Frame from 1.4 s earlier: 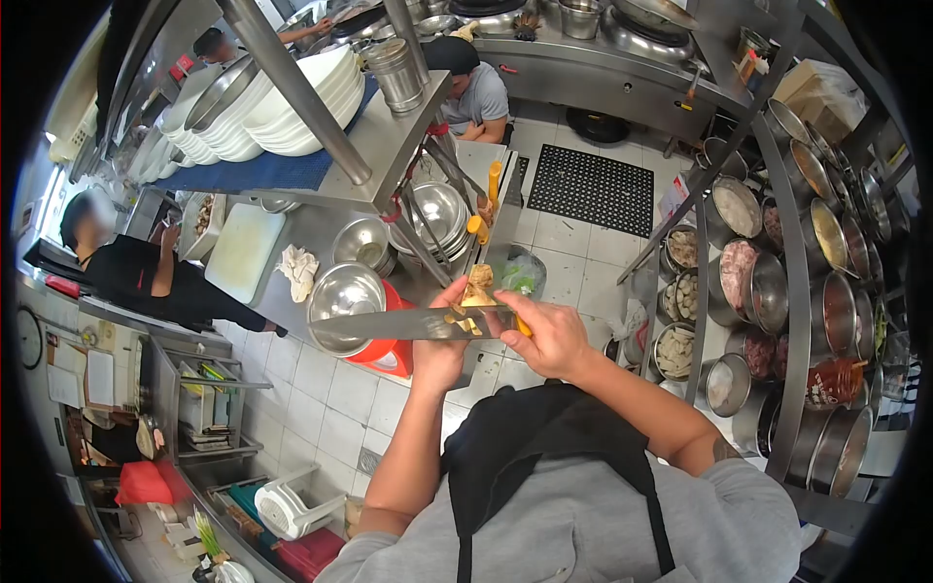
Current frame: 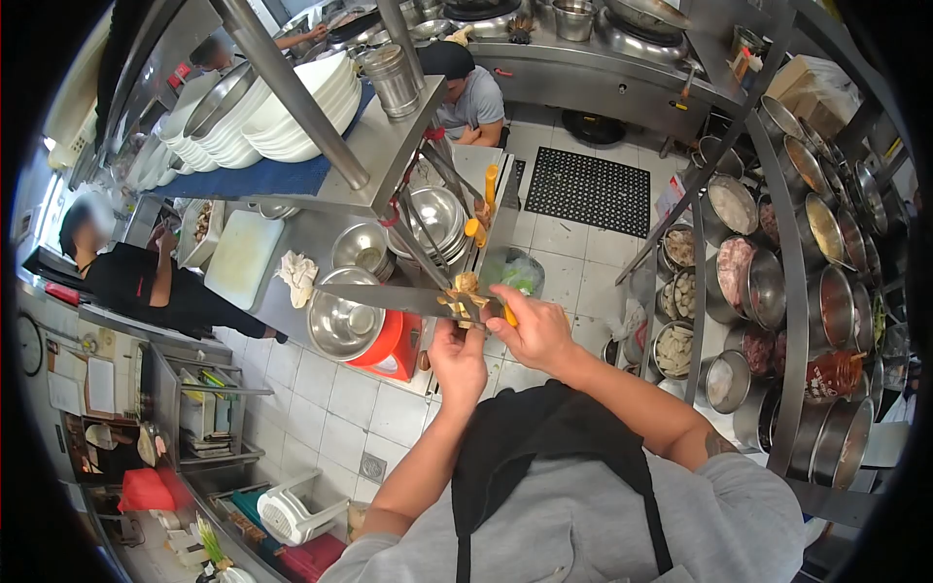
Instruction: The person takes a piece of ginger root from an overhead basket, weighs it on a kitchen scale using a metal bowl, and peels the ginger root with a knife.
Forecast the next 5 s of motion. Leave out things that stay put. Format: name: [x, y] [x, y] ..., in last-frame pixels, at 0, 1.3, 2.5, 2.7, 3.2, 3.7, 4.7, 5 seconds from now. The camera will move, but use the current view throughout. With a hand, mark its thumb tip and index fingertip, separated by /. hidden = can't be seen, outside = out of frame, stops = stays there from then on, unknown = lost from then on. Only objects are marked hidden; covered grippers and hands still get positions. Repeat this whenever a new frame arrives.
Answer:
large knife with yellow handle: [426, 302] [421, 321] [470, 259] [472, 260] [482, 262] [506, 237] [456, 261] [430, 305]
piece of ginger root: [465, 293] [468, 288] [457, 297] [458, 296] [466, 296] [473, 293] [481, 303] [483, 299]
left hand: [481, 323]/[464, 294] [476, 317]/[452, 294] [461, 307]/[446, 278] [463, 308]/[448, 279] [474, 310]/[463, 281] [464, 304]/[462, 276] [494, 316]/[473, 291] [480, 306]/[479, 282]
right hand: [488, 324]/[498, 289] [485, 336]/[492, 291] [518, 281]/[501, 305] [520, 280]/[504, 305] [522, 275]/[514, 321] [535, 258]/[522, 283] [512, 301]/[520, 271] [499, 330]/[506, 283]

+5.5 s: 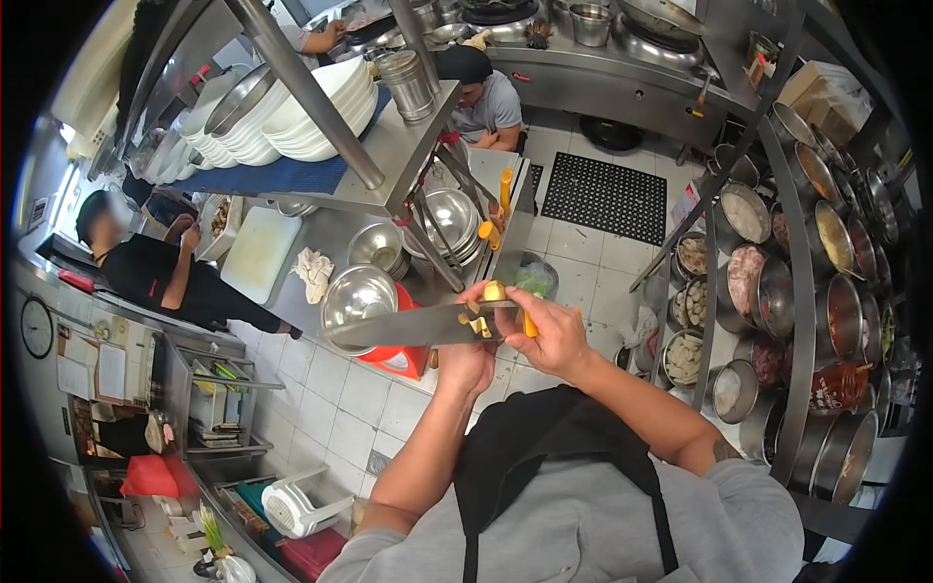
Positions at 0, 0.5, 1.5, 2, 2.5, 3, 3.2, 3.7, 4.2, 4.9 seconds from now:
large knife with yellow handle: [442, 324] [441, 319] [441, 328] [472, 268] [439, 325] [442, 316] [439, 321] [441, 317] [484, 256] [499, 272]
piece of ginger root: [493, 296] [485, 294] [485, 297] [490, 320] [486, 300] [484, 296] [482, 297] [479, 298] [484, 319] [475, 311]
left hand: [489, 305]/[486, 282] [480, 306]/[478, 282] [478, 311]/[476, 286] [475, 311]/[488, 290] [474, 311]/[481, 291] [474, 314]/[477, 289] [475, 313]/[474, 289] [460, 307]/[472, 291] [469, 309]/[487, 295] [460, 300]/[475, 299]
right hand: [504, 341]/[515, 288] [508, 338]/[514, 289] [502, 345]/[507, 292] [529, 306]/[536, 265] [503, 338]/[511, 286] [507, 336]/[513, 287] [505, 334]/[513, 284] [500, 336]/[509, 285] [531, 291]/[534, 271] [524, 313]/[517, 313]

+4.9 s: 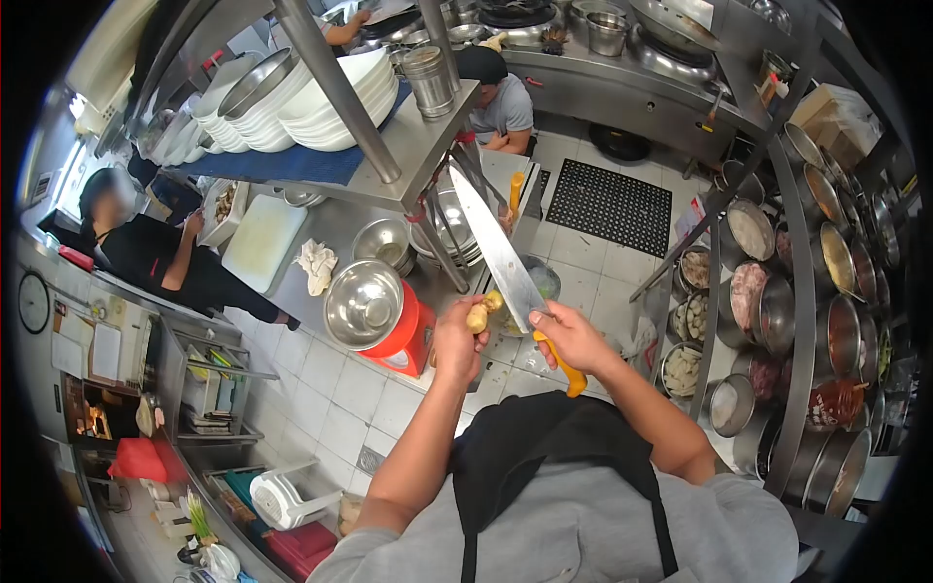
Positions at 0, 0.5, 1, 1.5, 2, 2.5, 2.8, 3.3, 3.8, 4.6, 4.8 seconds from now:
large knife with yellow handle: [509, 274] [511, 275] [508, 272] [510, 274] [526, 271] [516, 268] [546, 252] [530, 259] [525, 265] stops
piece of ginger root: [483, 312] [486, 310] [490, 310] [501, 315] [506, 306] [514, 311] [500, 295] [499, 296] [501, 298] [514, 307] [517, 310]
left hand: [468, 300]/[483, 300] [465, 290]/[486, 297] [466, 288]/[486, 300] [485, 293]/[495, 305] [485, 289]/[499, 296] [500, 295]/[506, 300] [483, 289]/[489, 284] [480, 284]/[504, 288] [478, 285]/[499, 294] [498, 295]/[505, 297] [500, 298]/[506, 298]
right hand: [532, 316]/[524, 316] [534, 313]/[523, 314] [526, 310]/[518, 313] [522, 308]/[519, 305] [541, 308]/[533, 310] [530, 304]/[526, 303] [543, 292]/[545, 290] [547, 295]/[535, 290] [541, 303]/[527, 305] [534, 302]/[529, 301] [532, 301]/[528, 302]

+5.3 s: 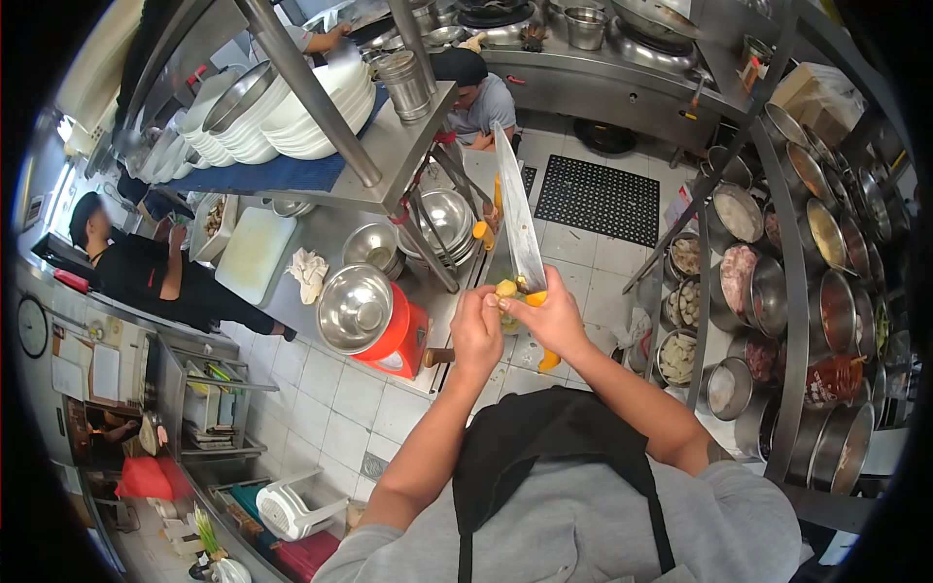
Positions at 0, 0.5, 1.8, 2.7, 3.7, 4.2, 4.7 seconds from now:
large knife with yellow handle: [523, 240] [530, 237] [517, 254] [505, 261] [505, 266] stops
piece of ginger root: [501, 293] [511, 290] [488, 287] [479, 298] [483, 299] [493, 306] [502, 308]
left hand: [490, 296]/[491, 292] [507, 303]/[496, 290] [462, 271]/[478, 284] [458, 279]/[477, 288] [461, 281]/[477, 292] [469, 289]/[482, 300] [482, 291]/[488, 301]
right hand: [505, 298]/[533, 266] [512, 298]/[530, 278] [526, 291]/[518, 293] [523, 305]/[512, 302] [522, 307]/[517, 310] [517, 304]/[513, 305] [511, 305]/[511, 307]

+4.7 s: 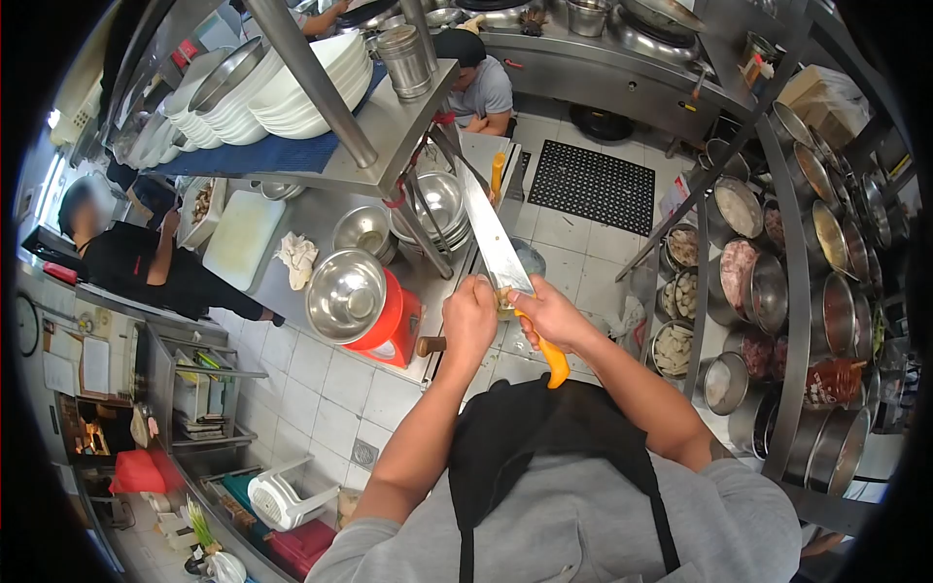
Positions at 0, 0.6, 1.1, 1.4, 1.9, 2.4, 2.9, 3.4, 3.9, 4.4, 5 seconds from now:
large knife with yellow handle: [500, 259] [502, 254] [525, 249] [522, 248] [513, 260] [510, 258] [509, 258] [509, 256] [510, 265] [512, 255] [504, 263]
piece of ginger root: [501, 297] [498, 293] [492, 291] [483, 290] [506, 310] [509, 305] [509, 303] [513, 303] [514, 309] [509, 302] [503, 299]
left hand: [481, 279]/[486, 290] [472, 275]/[480, 288] [468, 278]/[483, 287] [469, 279]/[486, 280] [498, 300]/[507, 290] [502, 298]/[506, 287] [506, 298]/[509, 286] [510, 296]/[515, 291] [509, 296]/[514, 293] [493, 291]/[509, 290] [488, 292]/[502, 292]
right hand: [511, 294]/[510, 296] [514, 295]/[510, 292] [537, 271]/[524, 285] [543, 283]/[552, 279] [531, 281]/[550, 292] [517, 280]/[538, 291] [515, 284]/[538, 292] [519, 287]/[537, 298] [513, 288]/[540, 306] [520, 276]/[541, 297] [519, 289]/[544, 305]

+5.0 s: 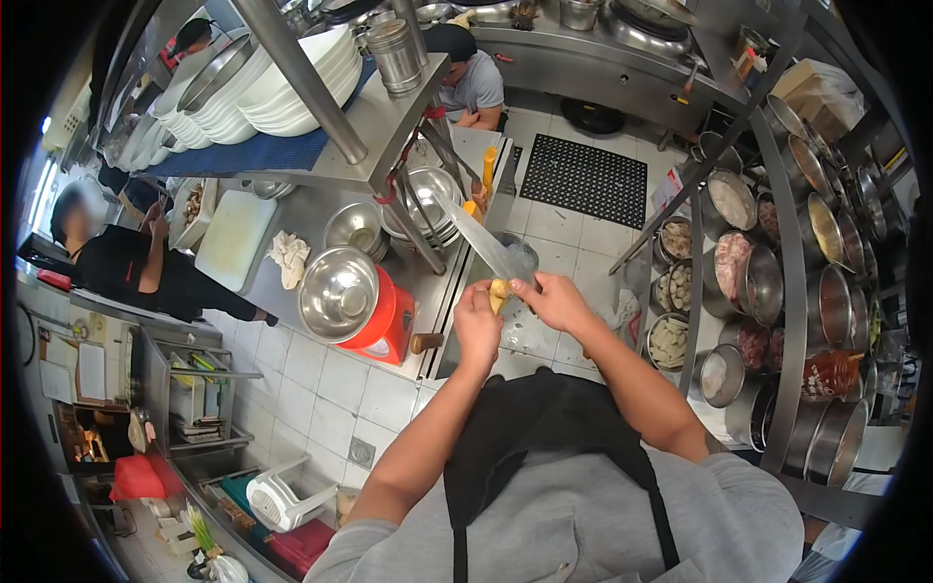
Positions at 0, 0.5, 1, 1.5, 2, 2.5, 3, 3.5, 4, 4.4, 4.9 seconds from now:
large knife with yellow handle: [497, 258] [495, 258] [497, 264] [493, 275] [515, 244] [499, 257] [513, 232] [498, 252] [514, 246] [522, 245] [540, 225]
left hand: [481, 287]/[496, 287] [481, 291]/[494, 291] [480, 291]/[493, 290] [480, 292]/[493, 293] [485, 285]/[499, 280] [481, 284]/[495, 280] [494, 290]/[502, 280] [502, 293]/[499, 279] [492, 305]/[491, 284] [502, 286]/[498, 252] [512, 287]/[529, 247]
right hand: [513, 284]/[538, 300] [510, 286]/[538, 299] [511, 293]/[539, 303] [507, 300]/[538, 308] [523, 277]/[549, 294] [513, 286]/[544, 296] [523, 269]/[540, 293] [516, 285]/[548, 291] [533, 268]/[542, 303] [550, 268]/[557, 278] [550, 246]/[549, 254]

